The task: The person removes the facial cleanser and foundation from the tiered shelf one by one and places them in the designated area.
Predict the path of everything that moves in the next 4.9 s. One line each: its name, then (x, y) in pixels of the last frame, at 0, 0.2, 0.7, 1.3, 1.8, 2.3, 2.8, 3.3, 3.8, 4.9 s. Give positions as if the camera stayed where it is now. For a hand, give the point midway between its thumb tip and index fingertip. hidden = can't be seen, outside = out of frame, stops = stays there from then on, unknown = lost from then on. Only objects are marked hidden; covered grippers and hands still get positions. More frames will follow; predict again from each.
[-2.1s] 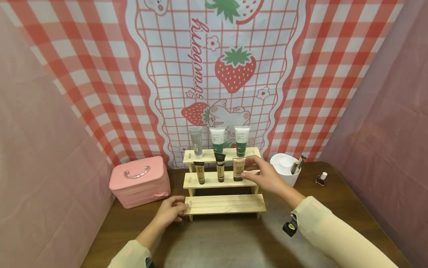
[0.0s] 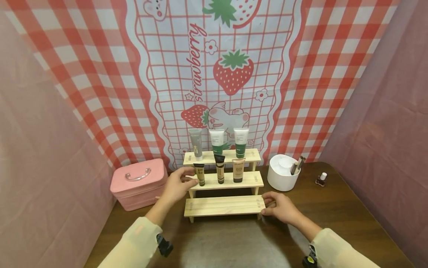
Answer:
gold foundation tube with black cap: (200, 175) (200, 175) (198, 174) (168, 206) (165, 221) stops
beige foundation tube with black ends: (220, 169) (220, 169) (220, 169) (220, 169) (220, 169) (220, 169) (220, 169) (220, 169) (220, 167) (164, 202)
left hand: (196, 174) (199, 173) (197, 173) (168, 203) (166, 218) (168, 220) (170, 202) (209, 171) (221, 167) (165, 201)

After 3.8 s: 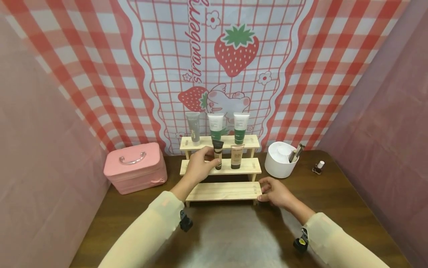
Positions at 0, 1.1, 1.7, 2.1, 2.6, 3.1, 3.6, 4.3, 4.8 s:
beige foundation tube with black ends: (218, 155) (160, 190) (147, 211) (148, 211) stops
peach BB cream tube: (236, 157) (236, 157) (236, 157) (236, 157) (236, 157) (236, 157) (236, 157) (236, 158) (226, 162)
left hand: (219, 155) (161, 188) (150, 208) (150, 207) (153, 197) (193, 173) (226, 161) (236, 158) (224, 162)

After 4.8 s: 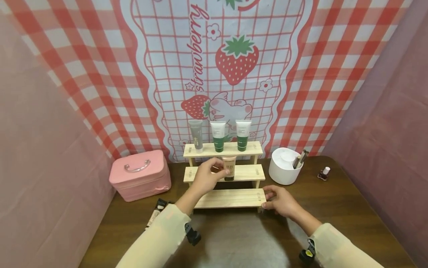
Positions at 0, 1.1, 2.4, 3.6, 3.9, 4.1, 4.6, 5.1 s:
peach BB cream tube: (229, 168) (138, 212) (136, 221) stops
gray cleanser tube: (197, 135) (197, 135) (197, 135) (197, 133) (197, 134) (196, 135) (186, 157) (166, 215)
left hand: (227, 168) (136, 210) (142, 196) (197, 137) (197, 137) (197, 139) (185, 159) (166, 213)

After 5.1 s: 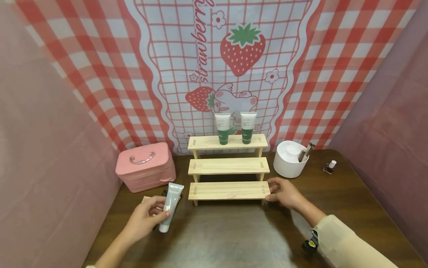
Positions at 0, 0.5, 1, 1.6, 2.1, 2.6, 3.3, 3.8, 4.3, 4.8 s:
gray cleanser tube: (171, 207) (163, 241) (164, 244) stops
white and green cleanser tube: (223, 128) (223, 128) (223, 128) (223, 128) (223, 128) (223, 128) (223, 128) (223, 129) (217, 131) (192, 160)
left hand: (170, 205) (163, 241) (165, 247) (164, 247) (162, 239) (182, 168) (218, 128) (220, 127) (215, 129) (191, 158)

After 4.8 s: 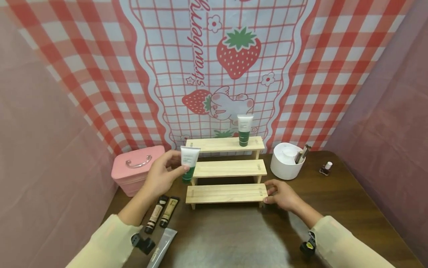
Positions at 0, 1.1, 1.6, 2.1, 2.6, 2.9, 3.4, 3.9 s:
white and green cleanser tube: (189, 163) (142, 247) (141, 253) stops
left hand: (188, 161) (142, 245) (141, 250) (140, 250) (152, 222) (183, 178) (231, 139) (242, 131)

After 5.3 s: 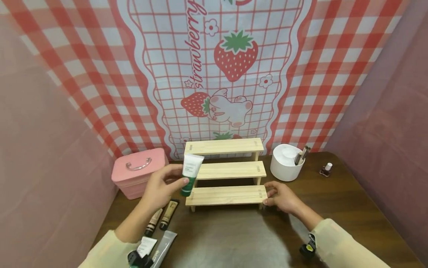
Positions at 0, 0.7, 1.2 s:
white and green cleanser tube: (190, 174) (133, 244) (121, 258)
left hand: (188, 173) (130, 241) (117, 260)

